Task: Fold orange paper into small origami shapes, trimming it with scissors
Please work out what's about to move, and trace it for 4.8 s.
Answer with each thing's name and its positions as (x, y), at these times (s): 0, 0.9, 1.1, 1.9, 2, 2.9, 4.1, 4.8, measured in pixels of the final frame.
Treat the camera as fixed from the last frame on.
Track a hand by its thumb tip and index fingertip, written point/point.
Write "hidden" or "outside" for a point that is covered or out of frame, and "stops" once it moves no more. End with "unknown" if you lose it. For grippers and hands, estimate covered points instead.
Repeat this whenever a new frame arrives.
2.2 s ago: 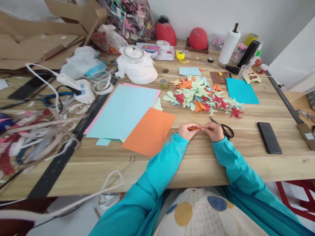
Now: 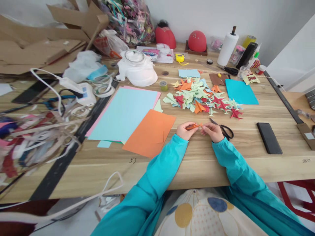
small folded orange paper: (194, 127) (196, 127) (196, 127) (197, 129) (197, 129) (194, 128) (199, 132) (199, 133)
black scissors: (222, 128) (222, 128) (222, 128) (222, 128) (222, 128) (219, 135) (208, 155) (207, 155)
left hand: (199, 128)/(197, 125) (198, 131)/(197, 125) (195, 132)/(196, 125) (201, 132)/(200, 129) (200, 132)/(201, 129) (197, 132)/(198, 130) (199, 137)/(204, 135) (197, 137)/(203, 135)
right hand: (203, 127)/(202, 128) (200, 131)/(200, 131) (199, 132)/(200, 128) (201, 130)/(199, 129) (202, 130)/(198, 129) (221, 141)/(221, 134) (207, 158)/(202, 153) (205, 157)/(200, 154)

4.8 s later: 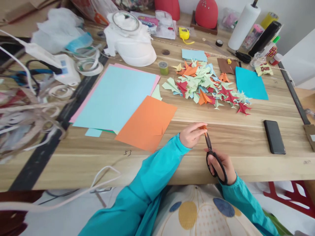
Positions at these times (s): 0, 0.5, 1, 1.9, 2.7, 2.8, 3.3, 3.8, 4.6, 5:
black scissors: (212, 154) (212, 155) (212, 155) (212, 155) (218, 155) (219, 154) (221, 155) (218, 158) (220, 161) (218, 162)
right hand: (209, 156)/(203, 151) (209, 156)/(203, 151) (209, 156)/(203, 152) (208, 156)/(203, 153) (214, 158)/(210, 149) (215, 159)/(212, 146) (229, 164)/(212, 145) (216, 162)/(212, 153) (217, 165)/(212, 157) (229, 171)/(208, 156)

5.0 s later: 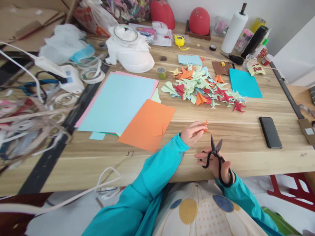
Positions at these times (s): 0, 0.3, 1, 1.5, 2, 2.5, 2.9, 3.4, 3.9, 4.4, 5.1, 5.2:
black scissors: (216, 156) (214, 155) (213, 153) (213, 153) (213, 153) (214, 154) (214, 154) (214, 154) (214, 154) (214, 154) (225, 148) (228, 140)
right hand: (226, 163)/(207, 152) (220, 154)/(205, 151) (214, 152)/(204, 150) (213, 151)/(205, 151) (213, 151)/(204, 151) (213, 150)/(205, 151) (213, 151)/(205, 154) (213, 150)/(205, 156) (214, 150)/(206, 156) (214, 151)/(206, 157) (216, 145)/(219, 142) (220, 139)/(226, 137)

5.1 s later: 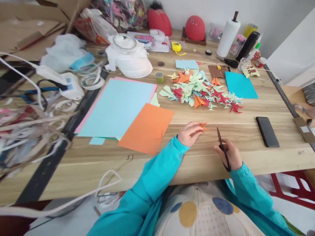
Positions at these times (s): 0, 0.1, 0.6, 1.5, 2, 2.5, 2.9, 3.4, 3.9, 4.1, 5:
small folded orange paper: (203, 127) (201, 125) (197, 126) (200, 123) (201, 120) (199, 123) (200, 120) (196, 122) (195, 122) (196, 123) (198, 121)
black scissors: (223, 148) (226, 141) (231, 124) (234, 126) stops
left hand: (202, 132)/(204, 130) (202, 132)/(203, 129) (202, 131)/(196, 128) (201, 125)/(201, 122) (203, 123)/(202, 122) (202, 125)/(203, 123) (202, 124)/(201, 125) (201, 124)/(201, 111) (202, 123)/(201, 115) (202, 123)/(202, 118) (204, 124)/(204, 123)
right hand: (215, 146)/(218, 143) (219, 140)/(224, 137) (232, 126)/(234, 124) (202, 126)/(200, 126) (204, 122)/(202, 125) stops

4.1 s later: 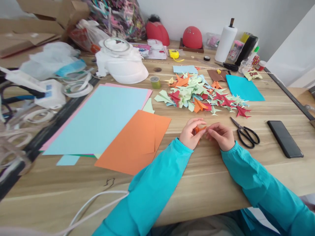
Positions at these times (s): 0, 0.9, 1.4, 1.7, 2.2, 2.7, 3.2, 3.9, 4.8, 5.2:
left hand: (206, 130)/(206, 124) (209, 131)/(208, 130) (207, 132)/(208, 130) (205, 132)/(206, 133) (205, 132)/(207, 134) (205, 132)/(207, 135) (205, 131)/(205, 137) (205, 130)/(202, 137) (206, 134)/(206, 139) (206, 133)/(206, 139)

